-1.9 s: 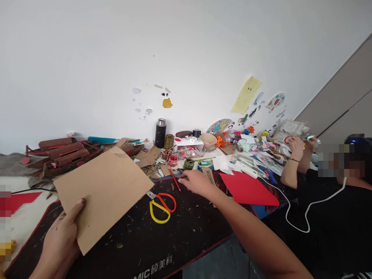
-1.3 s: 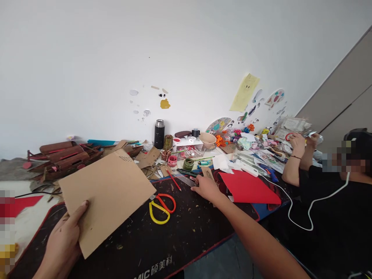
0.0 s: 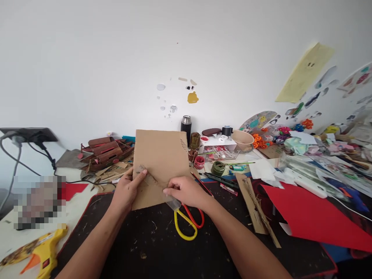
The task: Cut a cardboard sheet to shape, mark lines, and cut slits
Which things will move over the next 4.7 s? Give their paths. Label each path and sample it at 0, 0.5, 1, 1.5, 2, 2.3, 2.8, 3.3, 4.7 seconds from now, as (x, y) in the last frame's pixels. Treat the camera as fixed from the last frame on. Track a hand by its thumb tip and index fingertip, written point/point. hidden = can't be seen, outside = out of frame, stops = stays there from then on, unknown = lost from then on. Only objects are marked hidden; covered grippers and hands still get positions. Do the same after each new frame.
brown cardboard sheet: (161, 166) (150, 159) (151, 163) (156, 165) (154, 164) (153, 167) (166, 173) (163, 174) (141, 161)
clear plastic ruler: (158, 188) (152, 183) (158, 174) (163, 166) (161, 172) (164, 175) (174, 177) (179, 205) (156, 169)
left hand: (150, 169)/(146, 166) (138, 165)/(135, 163) (139, 167)/(136, 166) (143, 166)/(140, 165) (136, 165)/(137, 164) (147, 172)/(141, 163) (148, 172)/(149, 169) (152, 174)/(150, 168) (136, 167)/(130, 165)
right hand: (164, 192)/(169, 196) (163, 196)/(173, 198) (173, 179)/(176, 172) (185, 168)/(184, 175) (185, 167)/(191, 178) (187, 165)/(190, 176) (188, 165)/(190, 177) (166, 185)/(180, 193) (177, 156)/(179, 170)

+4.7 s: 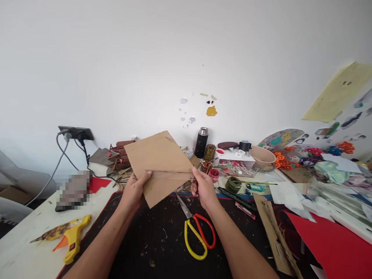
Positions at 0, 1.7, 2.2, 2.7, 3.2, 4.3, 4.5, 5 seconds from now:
brown cardboard sheet: (159, 165) (167, 172) (183, 155) (170, 146) (176, 153) (174, 152) (174, 151) (171, 148)
clear plastic ruler: (171, 175) (184, 209) (185, 192) (187, 175) (184, 174) (177, 177) (175, 177) (174, 174)
left hand: (154, 170)/(149, 168) (154, 171)/(152, 171) (162, 175)/(164, 178) (158, 172)/(156, 165) (165, 179)/(162, 164) (163, 176)/(156, 164) (162, 174)/(157, 167) (157, 172)/(155, 167)
right hand: (193, 166)/(193, 179) (197, 169)/(197, 181) (209, 165)/(205, 176) (211, 162)/(210, 172) (207, 164)/(206, 171) (196, 169)/(196, 177) (194, 171)/(194, 177) (197, 169)/(197, 179)

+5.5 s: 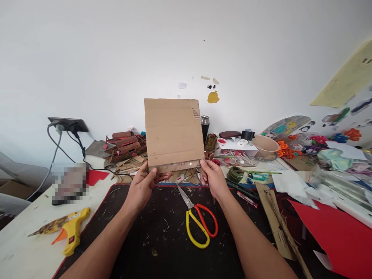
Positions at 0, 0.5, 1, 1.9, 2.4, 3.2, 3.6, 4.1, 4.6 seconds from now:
brown cardboard sheet: (174, 134) (174, 133) (175, 133) (174, 134) (173, 136) (173, 138) (173, 140) (173, 138) (179, 141)
clear plastic ruler: (176, 166) (176, 166) (177, 166) (176, 167) (174, 167) (175, 167) (174, 168) (177, 167) (183, 171)
left hand: (159, 167)/(158, 161) (159, 167)/(159, 157) (158, 167)/(157, 161) (157, 166)/(157, 158) (155, 165)/(155, 163) (156, 166)/(153, 165) (156, 166)/(153, 165) (156, 167)/(151, 167) (164, 171)/(162, 163)
right hand: (200, 159)/(201, 168) (200, 159)/(203, 170) (200, 158)/(203, 170) (199, 159)/(204, 170) (198, 159)/(201, 170) (197, 160)/(199, 170) (196, 160)/(198, 169) (196, 162)/(195, 178) (187, 167)/(194, 187)

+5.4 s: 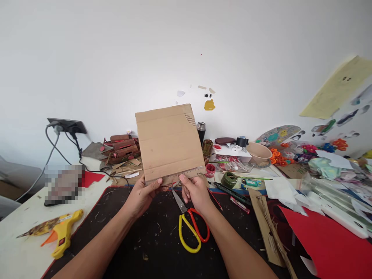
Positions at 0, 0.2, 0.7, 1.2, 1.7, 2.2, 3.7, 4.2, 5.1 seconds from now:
brown cardboard sheet: (170, 144) (170, 144) (171, 147) (170, 146) (170, 146) (170, 147) (166, 146) (138, 136) (152, 141)
clear plastic ruler: (176, 177) (177, 177) (177, 177) (176, 177) (176, 177) (175, 178) (172, 177) (156, 163) (164, 170)
red pencil: (214, 198) (214, 198) (214, 198) (214, 198) (214, 198) (214, 198) (214, 198) (211, 194) (206, 189)
left hand: (164, 178)/(161, 165) (162, 178)/(163, 164) (162, 178)/(164, 165) (163, 178)/(164, 163) (164, 178)/(165, 163) (164, 178)/(163, 164) (161, 177)/(159, 164) (147, 166)/(141, 156) (153, 170)/(151, 158)
right hand: (179, 173)/(189, 195) (180, 173)/(190, 195) (180, 173)/(189, 194) (180, 173)/(189, 195) (180, 173)/(188, 195) (178, 174)/(187, 195) (182, 170)/(186, 192) (186, 170)/(186, 179) (204, 192)/(208, 197)

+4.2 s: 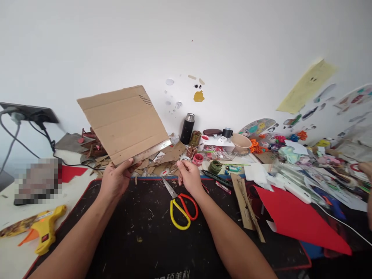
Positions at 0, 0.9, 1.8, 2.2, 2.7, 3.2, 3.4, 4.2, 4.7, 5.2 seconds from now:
brown cardboard sheet: (125, 126) (140, 132) (159, 138) (161, 139) stops
clear plastic ruler: (146, 154) (154, 160) (160, 170) stops
red pencil: (198, 180) (195, 177) (189, 165) (185, 167) stops
left hand: (136, 157)/(128, 147) (143, 161)/(139, 149) (151, 168)/(149, 162) (153, 170)/(150, 162) (153, 170)/(150, 158) stops
right hand: (177, 160)/(176, 168) (193, 179)/(196, 183) (177, 157)/(175, 163) (172, 159)/(170, 166) stops

